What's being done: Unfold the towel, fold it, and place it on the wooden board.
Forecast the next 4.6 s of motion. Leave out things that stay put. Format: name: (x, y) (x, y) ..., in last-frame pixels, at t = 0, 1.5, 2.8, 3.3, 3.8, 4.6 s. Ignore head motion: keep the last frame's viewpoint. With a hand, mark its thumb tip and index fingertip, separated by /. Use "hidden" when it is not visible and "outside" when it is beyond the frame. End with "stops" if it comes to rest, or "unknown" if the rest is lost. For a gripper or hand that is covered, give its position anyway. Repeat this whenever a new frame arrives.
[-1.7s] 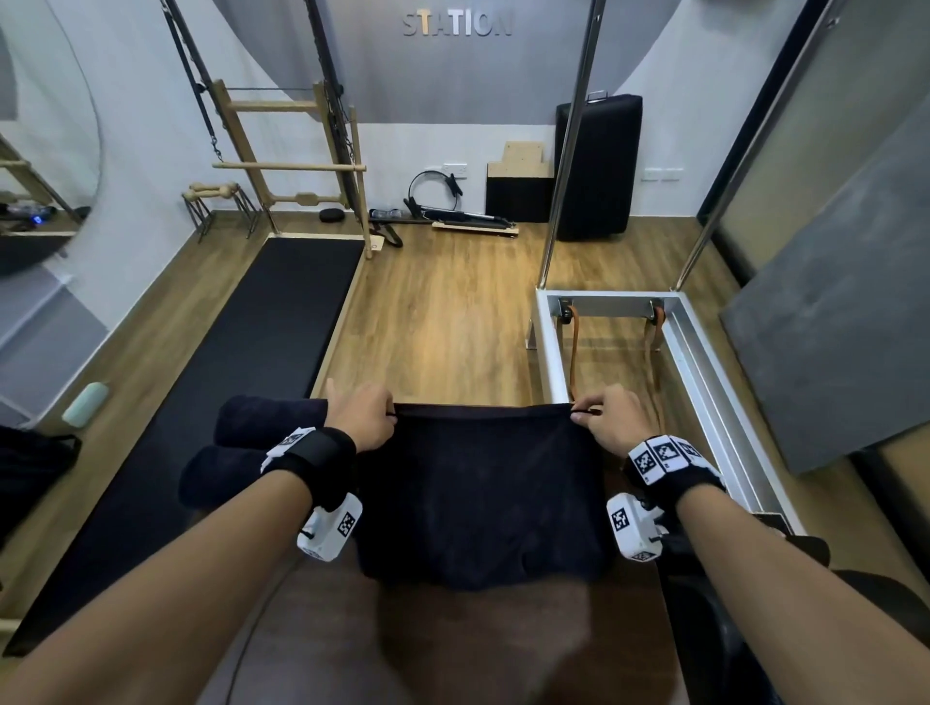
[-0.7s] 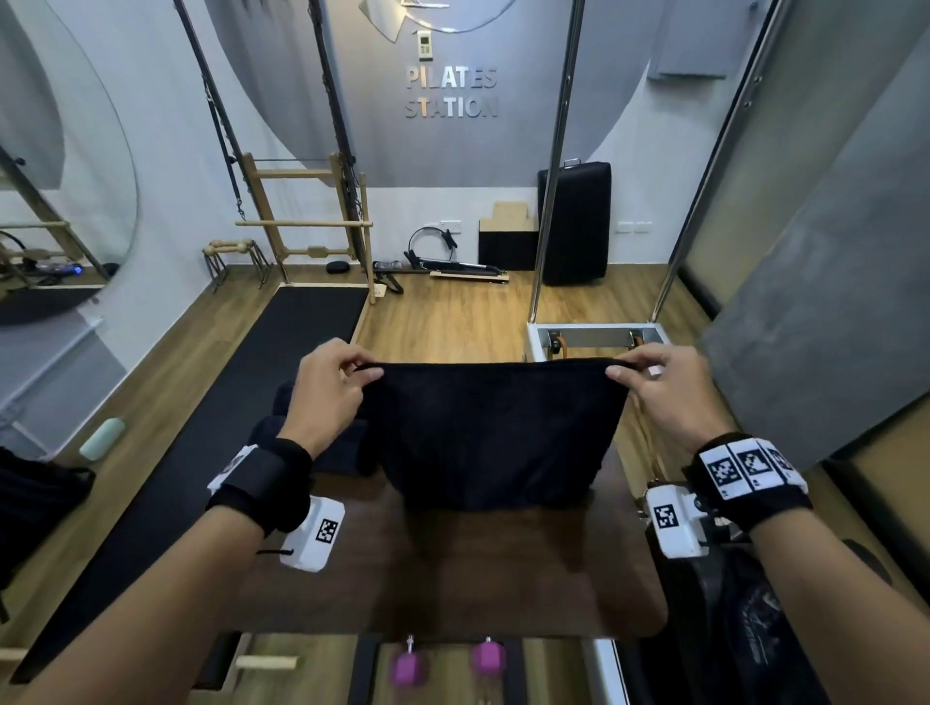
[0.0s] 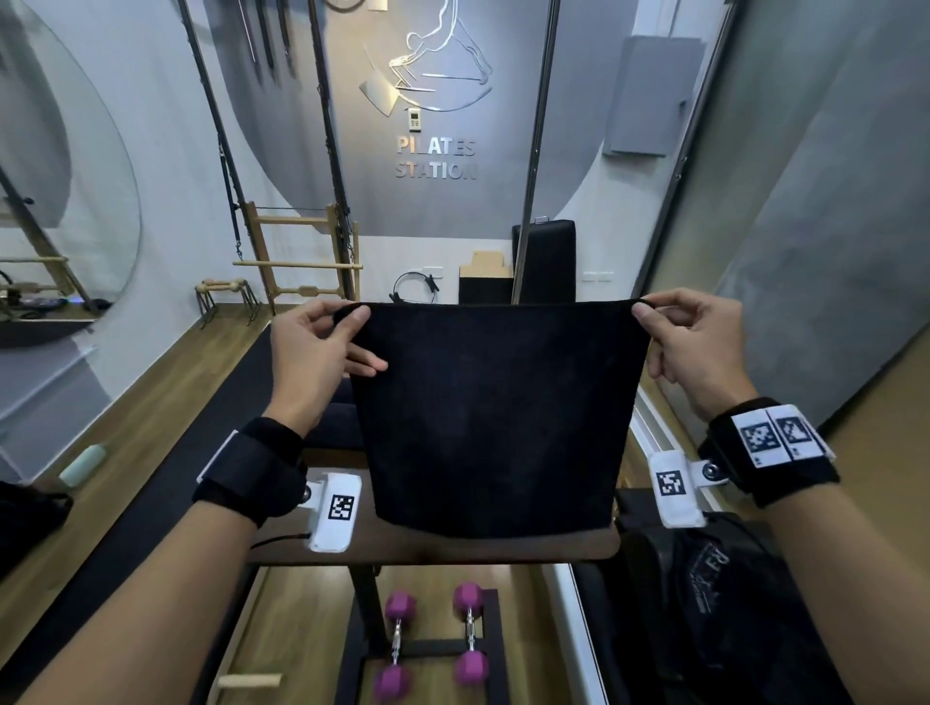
dark navy towel: (497, 414) (487, 479) (497, 483) (494, 486) (490, 485) (485, 476)
left hand: (364, 308)/(360, 311) (389, 495)/(392, 504) (419, 464)/(415, 442) (419, 464)/(412, 427) (422, 457)/(406, 430) (411, 493)/(407, 488)
right hand: (638, 307)/(643, 314) (588, 509)/(592, 516) (407, 405)/(408, 410) (409, 406)/(406, 411) (426, 395)/(427, 398) (565, 512)/(568, 506)

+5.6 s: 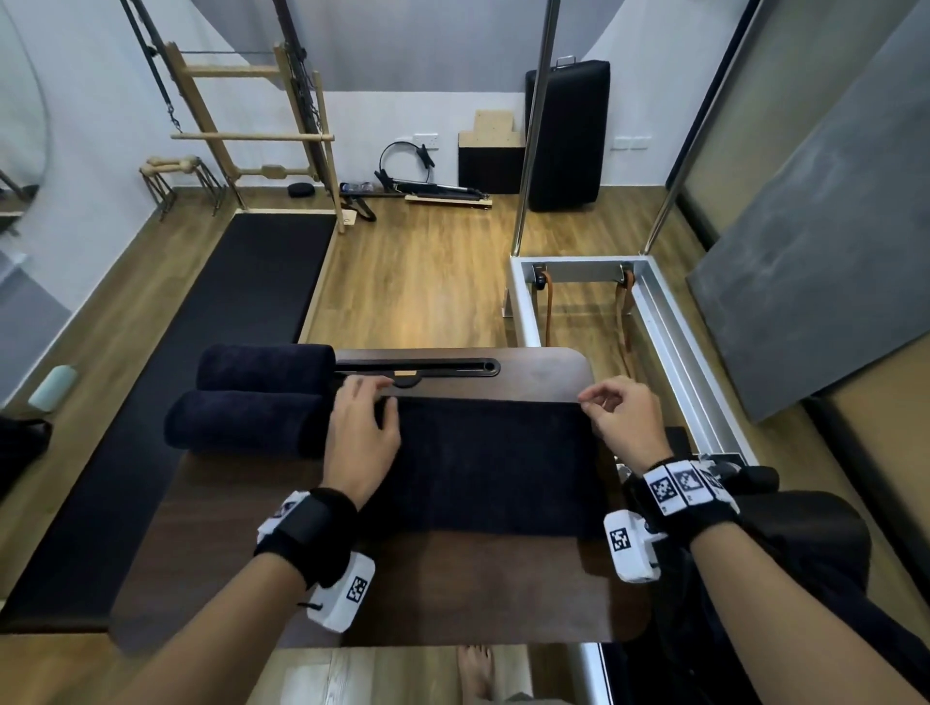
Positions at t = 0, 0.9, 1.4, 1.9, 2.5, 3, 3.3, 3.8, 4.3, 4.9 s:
dark navy towel: (487, 465) (492, 513) (486, 530) (490, 516) (490, 512) (491, 507) (492, 498) (493, 488) (493, 475) (493, 466)
left hand: (391, 399)/(394, 388) (439, 576)/(441, 521) (398, 660)/(411, 631) (420, 574)/(416, 597) (434, 567)/(411, 558) (471, 574)/(470, 565) (465, 538)/(467, 545) (458, 565)/(467, 521) (460, 497)/(460, 479) (445, 482)/(453, 465)
right hand: (586, 406)/(581, 403) (492, 654)/(482, 633) (534, 684)/(505, 649) (539, 614)/(525, 608) (514, 592)/(523, 593) (517, 572)/(544, 578) (499, 608)/(514, 581) (520, 532)/(512, 536) (505, 549)/(516, 508) (506, 492)/(524, 472)

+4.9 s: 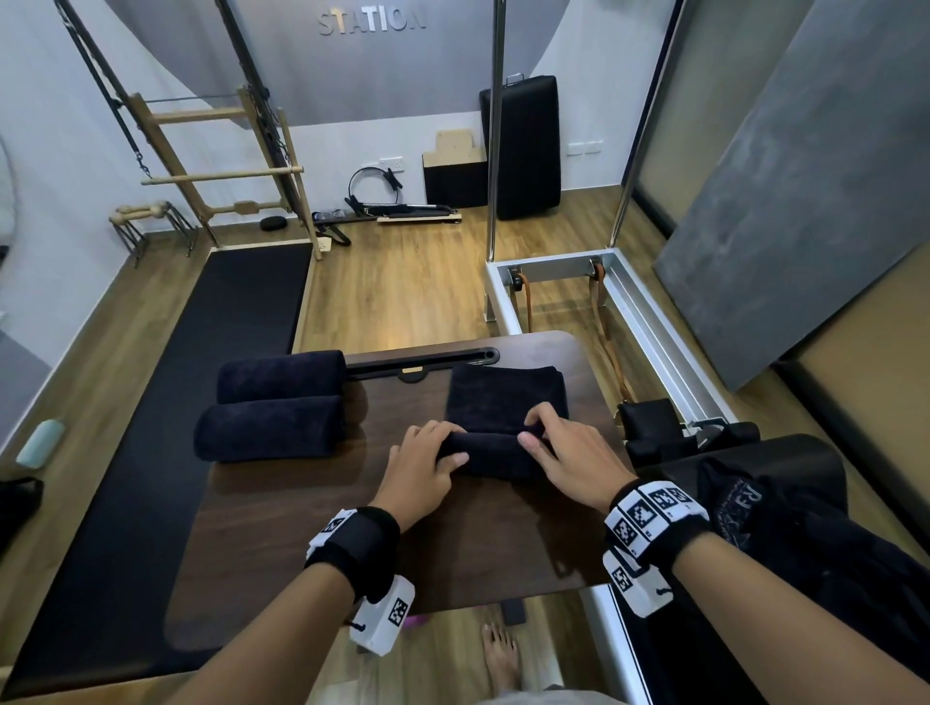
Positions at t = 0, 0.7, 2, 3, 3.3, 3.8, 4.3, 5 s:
dark navy towel: (501, 429) (501, 412) (505, 403) (388, 355) (299, 365) (307, 378) (304, 378) (293, 378)
left hand: (460, 450)/(465, 434) (471, 410)/(456, 386) (481, 338)/(466, 367) (282, 308)/(294, 320) (195, 330)/(210, 347) (184, 345)/(222, 356) (191, 349)/(212, 344) (395, 411)/(394, 436)
right hand: (516, 448)/(530, 430) (530, 406)/(527, 399) (528, 367)/(543, 392) (399, 320)/(394, 334) (296, 334)/(312, 327) (312, 345)/(334, 348) (301, 352)/(348, 349) (459, 437)/(456, 444)

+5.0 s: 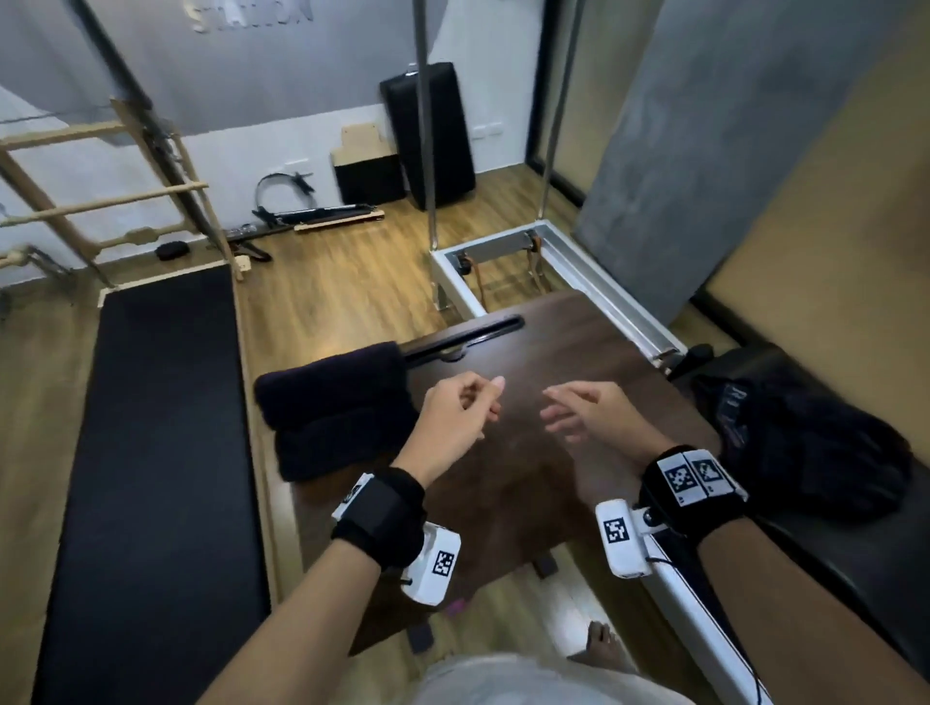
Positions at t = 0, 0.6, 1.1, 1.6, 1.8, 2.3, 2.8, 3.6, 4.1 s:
dark towel with REFORM logo: (828, 443) (828, 443) (828, 443) (828, 443) (822, 424) (854, 408) outside (825, 588) outside
left hand: (510, 379)/(511, 404) (801, 409)/(790, 424) (836, 419)/(842, 425) (833, 412)/(836, 419) (832, 410)/(837, 418) (825, 390)/(826, 398) outside (824, 525)/(862, 489) (924, 561)/(926, 550)
right hand: (560, 392)/(554, 400) (829, 429)/(811, 434) (876, 455)/(864, 456) (859, 432)/(859, 403) (818, 424)/(812, 402) (891, 346)/(901, 345) outside outside (906, 557)/(904, 556)

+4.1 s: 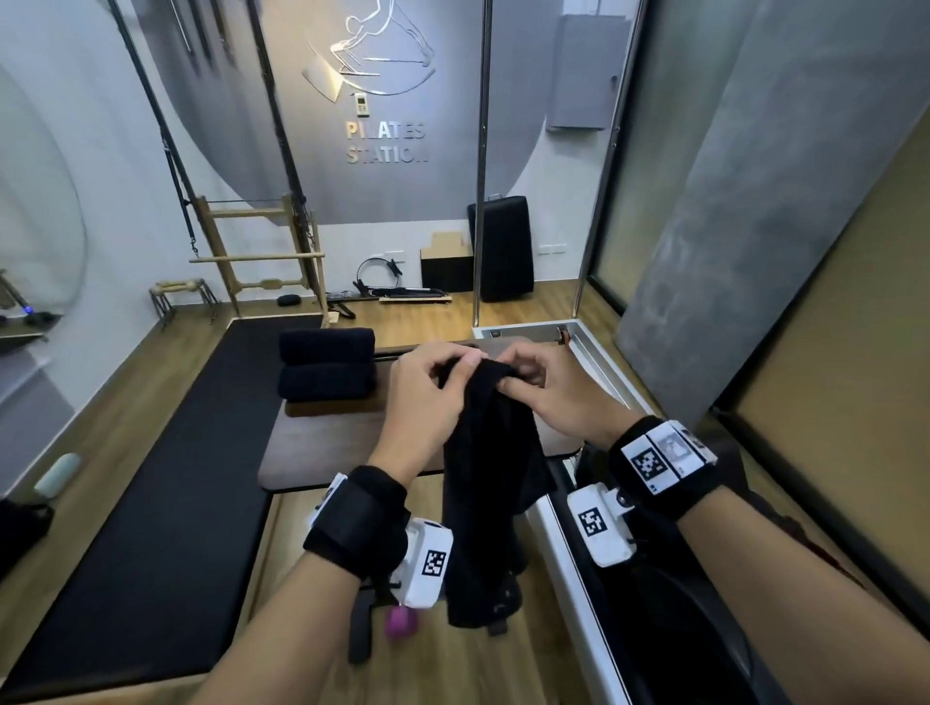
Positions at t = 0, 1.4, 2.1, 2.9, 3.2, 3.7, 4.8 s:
dark towel with REFORM logo: (490, 472) (471, 454) (470, 402) (475, 401) (470, 407) (476, 419) (470, 399)
left hand: (471, 355)/(483, 358) (363, 359)/(364, 356) (393, 335)/(397, 333) (415, 342)/(401, 336) (414, 375)/(418, 378) (408, 465)/(393, 468) (437, 351)/(429, 344)
right hand: (498, 380)/(496, 379) (589, 346)/(587, 348) (529, 329)/(527, 330) (518, 335)/(523, 325) (522, 363)/(520, 358) (564, 448)/(569, 444) (497, 348)/(498, 341)

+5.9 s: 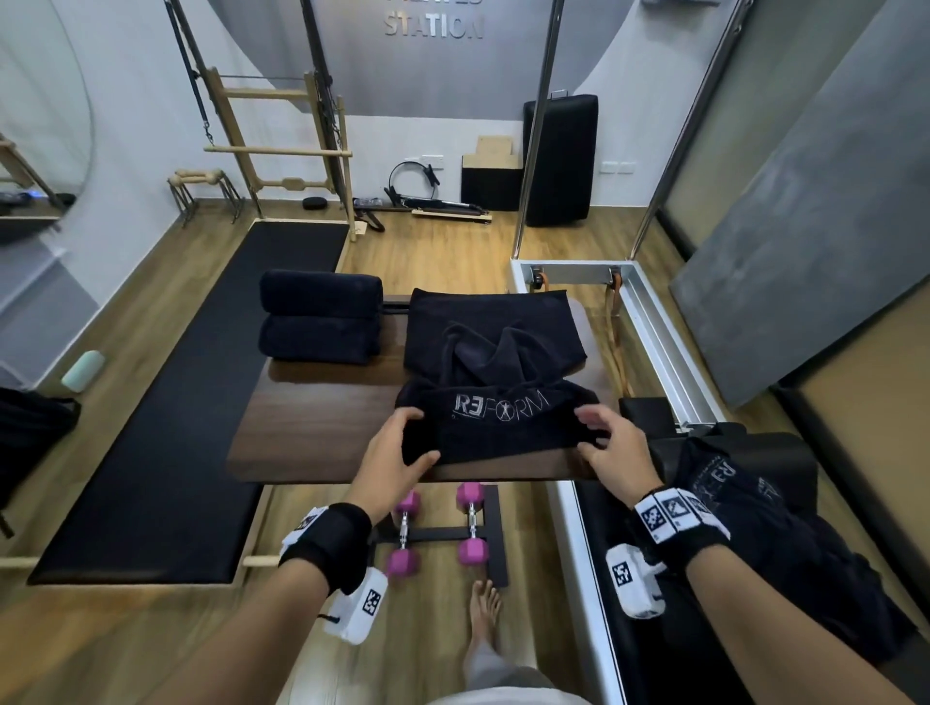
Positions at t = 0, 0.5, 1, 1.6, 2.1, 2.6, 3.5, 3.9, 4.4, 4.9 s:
dark towel with REFORM logo: (496, 378) (498, 380) (497, 347) (505, 328) (501, 339) (503, 326) (503, 309) (500, 321) (502, 293) (493, 328)
left hand: (434, 457)/(422, 425) (411, 445)/(416, 444) (414, 329)/(412, 323) (425, 280)/(424, 285) (426, 296)/(427, 296) (430, 266)/(427, 254) (342, 208)/(346, 194) (349, 194)/(339, 192) (331, 211)/(340, 201) (346, 212)/(354, 207)
right hand: (582, 450)/(577, 422) (599, 451)/(589, 453) (597, 337)/(589, 325) (568, 281)/(570, 278) (557, 289)/(558, 287) (574, 294)/(574, 292) (684, 204)/(678, 202) (673, 211)/(672, 205) (699, 213)/(684, 222) (663, 226)/(649, 227)

